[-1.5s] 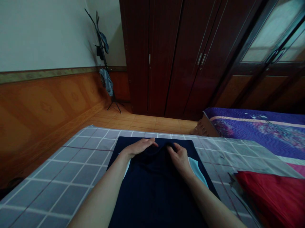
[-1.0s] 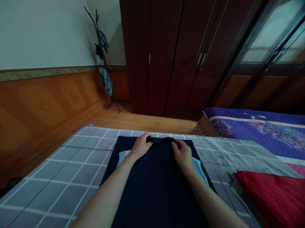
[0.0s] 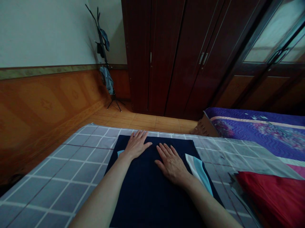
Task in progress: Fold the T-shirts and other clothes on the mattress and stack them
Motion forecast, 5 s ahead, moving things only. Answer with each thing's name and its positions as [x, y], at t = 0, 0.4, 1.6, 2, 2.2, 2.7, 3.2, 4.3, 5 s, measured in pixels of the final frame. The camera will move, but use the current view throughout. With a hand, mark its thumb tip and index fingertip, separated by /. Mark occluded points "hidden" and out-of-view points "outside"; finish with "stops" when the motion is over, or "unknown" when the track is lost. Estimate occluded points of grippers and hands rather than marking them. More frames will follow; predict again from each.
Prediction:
navy T-shirt: [156, 179] [157, 180] [156, 183] [153, 184] [153, 182] [154, 180] [158, 176] [162, 182] [159, 185]
left hand: [151, 144]/[149, 134] [145, 164]/[147, 145] [137, 210]/[138, 180] [138, 213]/[138, 180] [139, 213]/[138, 180] [142, 210]/[141, 175] [155, 169]/[151, 151] [142, 215]/[143, 181] outside/[138, 195]
right hand: [156, 161]/[156, 147] [155, 161]/[156, 146] [175, 224]/[177, 190] [162, 212]/[166, 182] [146, 190]/[150, 167] [173, 176]/[178, 159] [175, 177]/[179, 160] [199, 168]/[202, 159] [204, 190]/[213, 199]

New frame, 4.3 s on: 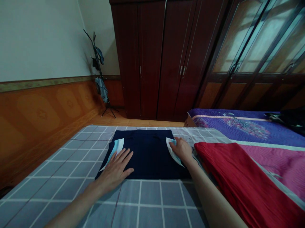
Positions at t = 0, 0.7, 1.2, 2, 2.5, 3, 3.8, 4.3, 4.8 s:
navy T-shirt: [147, 153] [145, 155] [134, 153] [118, 150] [121, 154] [124, 154] [124, 156] [123, 152] [121, 153]
left hand: [133, 169]/[134, 153] [129, 175]/[131, 160] [94, 146]/[99, 144] [102, 151]/[104, 147] [107, 157]/[108, 147] [107, 157]/[108, 147] [109, 161]/[114, 146] [115, 164]/[114, 149] [112, 157]/[116, 151]
right hand: [171, 143]/[174, 139] [174, 155]/[178, 159] unknown

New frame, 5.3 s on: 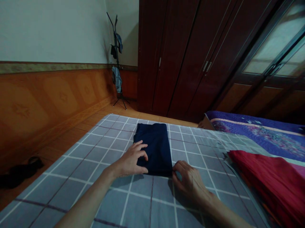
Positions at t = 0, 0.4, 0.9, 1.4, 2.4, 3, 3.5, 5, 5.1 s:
left hand: [144, 170]/[146, 162] [135, 169]/[140, 164] [146, 162]/[147, 155] [146, 165]/[149, 150] [148, 163]/[148, 149] [154, 142]/[153, 133] [152, 141]/[148, 132] [143, 136]/[138, 135] [143, 136]/[139, 135]
right hand: [176, 172]/[174, 175] [175, 175]/[171, 174] [178, 179]/[174, 180] [169, 172]/[170, 170] [159, 161]/[161, 146] [152, 169]/[153, 152] [152, 169]/[153, 151] [170, 165]/[173, 167] [170, 167]/[173, 168]

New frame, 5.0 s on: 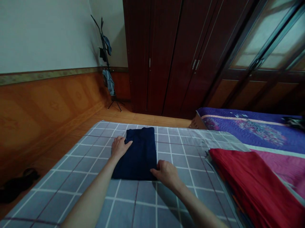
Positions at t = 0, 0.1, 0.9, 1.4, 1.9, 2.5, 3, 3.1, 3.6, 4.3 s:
navy T-shirt: [137, 153] [137, 153] [186, 203] [187, 206] [185, 203] [213, 202] [301, 206] [282, 202] [285, 210] [270, 205]
left hand: [131, 142]/[127, 141] [131, 142]/[127, 141] outside [163, 166]/[159, 160] [167, 166]/[163, 161] [193, 163]/[187, 157] [274, 149]/[260, 142] [260, 154]/[251, 147] [253, 164]/[256, 158] [261, 192]/[255, 176]
right hand: [154, 169]/[158, 170] [154, 170]/[157, 171] [223, 195]/[228, 205] [227, 211]/[223, 206] [223, 217]/[226, 221] outside outside outside outside [269, 190]/[263, 178]

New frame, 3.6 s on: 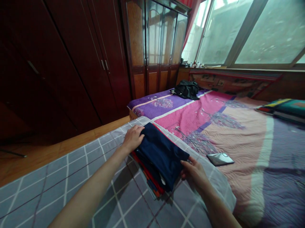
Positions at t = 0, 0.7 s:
left hand: [144, 136]/[146, 129] [152, 152]/[150, 141]
right hand: [180, 159]/[180, 157] [155, 147]/[153, 140]

